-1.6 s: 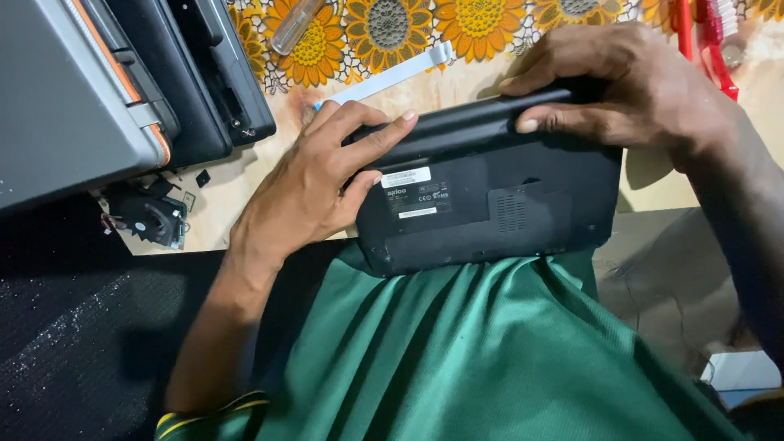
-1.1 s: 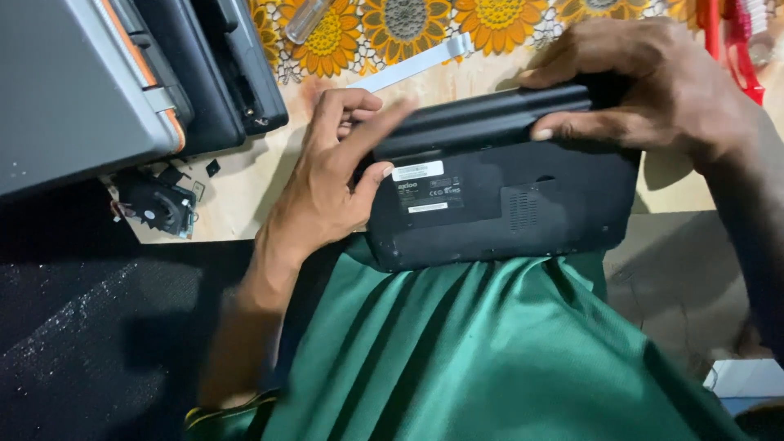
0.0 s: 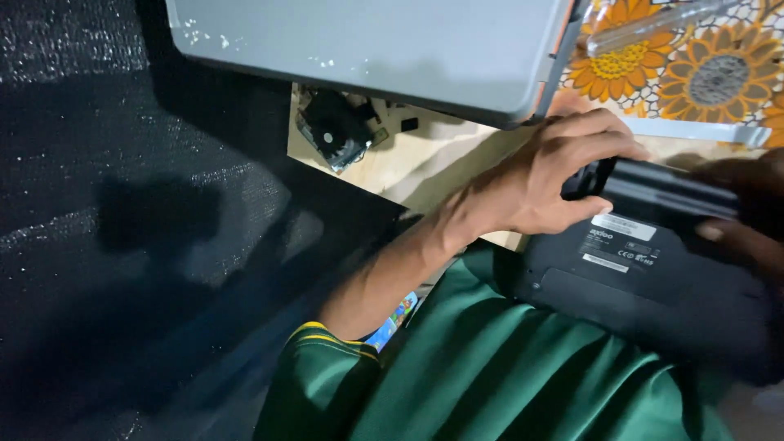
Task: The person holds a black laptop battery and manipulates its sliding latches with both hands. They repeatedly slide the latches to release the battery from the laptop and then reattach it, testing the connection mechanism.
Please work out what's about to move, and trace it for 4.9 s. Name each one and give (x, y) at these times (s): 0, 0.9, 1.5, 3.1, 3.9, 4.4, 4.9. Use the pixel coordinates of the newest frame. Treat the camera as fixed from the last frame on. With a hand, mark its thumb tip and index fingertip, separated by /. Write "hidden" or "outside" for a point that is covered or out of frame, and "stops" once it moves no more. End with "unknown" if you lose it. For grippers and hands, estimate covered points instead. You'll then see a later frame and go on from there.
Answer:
black laptop battery: (710, 202) (720, 192) (723, 188) outside outside outside outside
small black Axioo laptop: (662, 279) (665, 278) (668, 277) (702, 258) (723, 267) (719, 277) (736, 295)
left hand: (611, 210)/(641, 159) (617, 188)/(662, 138) (624, 190)/(660, 130) (663, 123)/(720, 67) (603, 159)/(641, 102) (615, 179)/(630, 138) (616, 232)/(637, 181)
right hand: (704, 227)/(701, 172) (713, 221)/(714, 151) (723, 217)/(715, 147) unknown

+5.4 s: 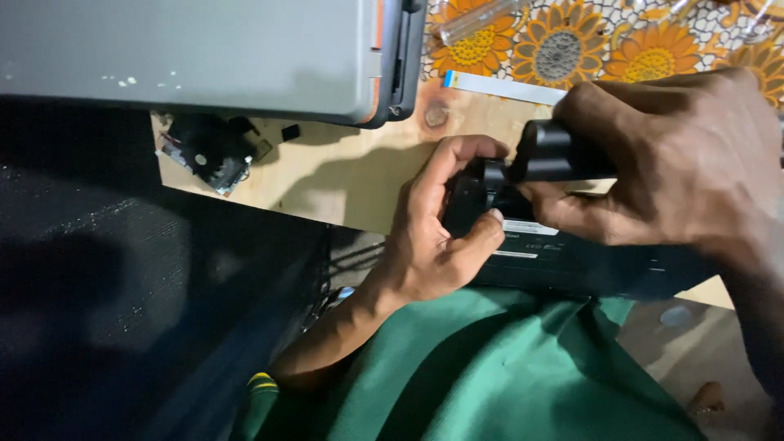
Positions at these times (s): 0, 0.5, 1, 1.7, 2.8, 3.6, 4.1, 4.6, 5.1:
black laptop battery: (655, 153) (662, 152) (656, 156) (652, 163) (681, 158) (651, 143) (651, 142) (646, 147) (676, 159)
small black Axioo laptop: (588, 255) (590, 255) (589, 258) (592, 261) (604, 256) (637, 232) (660, 231) (654, 236) (687, 243)
left hand: (490, 216)/(501, 156) (493, 214)/(504, 155) (492, 214)/(504, 156) (518, 205)/(541, 111) (537, 182)/(550, 124) (521, 171)/(513, 113) (499, 169)/(486, 112) (490, 174)/(482, 115) (518, 182)/(504, 122)
right hand: (529, 185)/(576, 138) (531, 180)/(578, 132) (529, 177)/(581, 140) (531, 190)/(565, 135) (555, 183)/(583, 107) outside outside outside outside

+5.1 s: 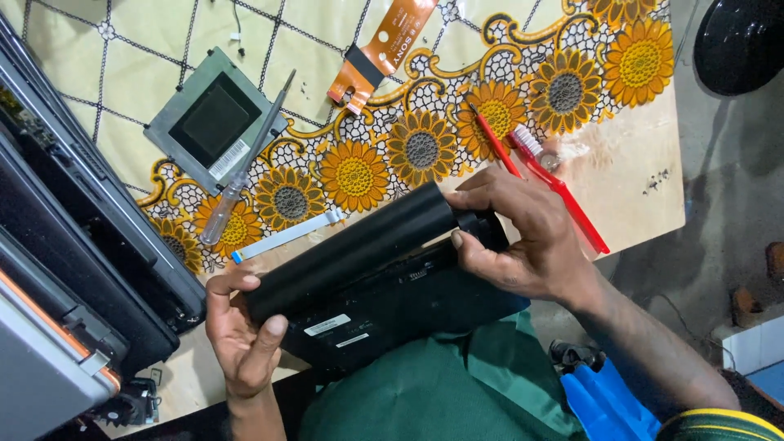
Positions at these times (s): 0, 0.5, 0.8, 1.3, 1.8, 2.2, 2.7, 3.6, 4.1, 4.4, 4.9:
black laptop battery: (352, 252) (352, 257) (347, 258) (344, 259) (345, 251) (346, 249) (355, 250) (362, 242) (362, 238) (363, 229) (375, 212)
small black Axioo laptop: (402, 301) (400, 306) (402, 309) (400, 308) (402, 307) (403, 305) (406, 303) (408, 290) (403, 284) (406, 275) (422, 255)
left hand: (280, 321)/(251, 283) (282, 302)/(272, 270) (275, 303)/(270, 270) (277, 308)/(266, 276) (283, 298)/(274, 268) (284, 295)/(277, 266) (331, 292)/(323, 235) (438, 250)/(448, 189) (433, 245)/(451, 184) (429, 241)/(444, 182) (429, 232)/(446, 177)
right hand: (451, 234)/(448, 198) (459, 245)/(455, 214) (459, 255)/(451, 211) (459, 252)/(447, 206) (460, 242)/(456, 205) (461, 241)/(456, 209) (457, 245)/(455, 213) (459, 247)/(454, 221) (451, 242)/(456, 224) (448, 239)/(445, 209) (458, 227)/(445, 199)

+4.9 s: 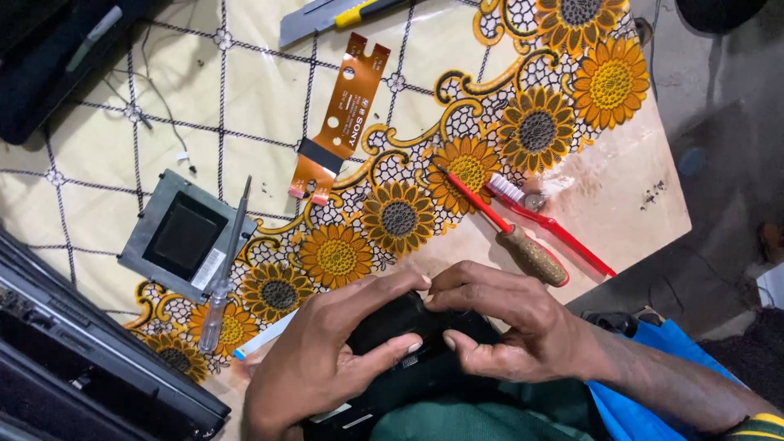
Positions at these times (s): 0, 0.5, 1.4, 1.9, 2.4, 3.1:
black laptop battery: (358, 337) (369, 339) (369, 346) (375, 335) (359, 336) (358, 346)
small black Axioo laptop: (414, 377) (433, 360) (434, 359) (436, 360) (415, 384) (406, 413)
left hand: (418, 344)/(425, 278) (417, 350)/(424, 298) (418, 358)/(425, 303) (426, 347)/(431, 278) (359, 349)/(361, 294) (335, 405)/(260, 378)
right hand: (446, 340)/(428, 306) (455, 339)/(437, 303) (457, 334)/(435, 306) (455, 335)/(441, 293) (454, 315)/(439, 272) (452, 320)/(436, 292)

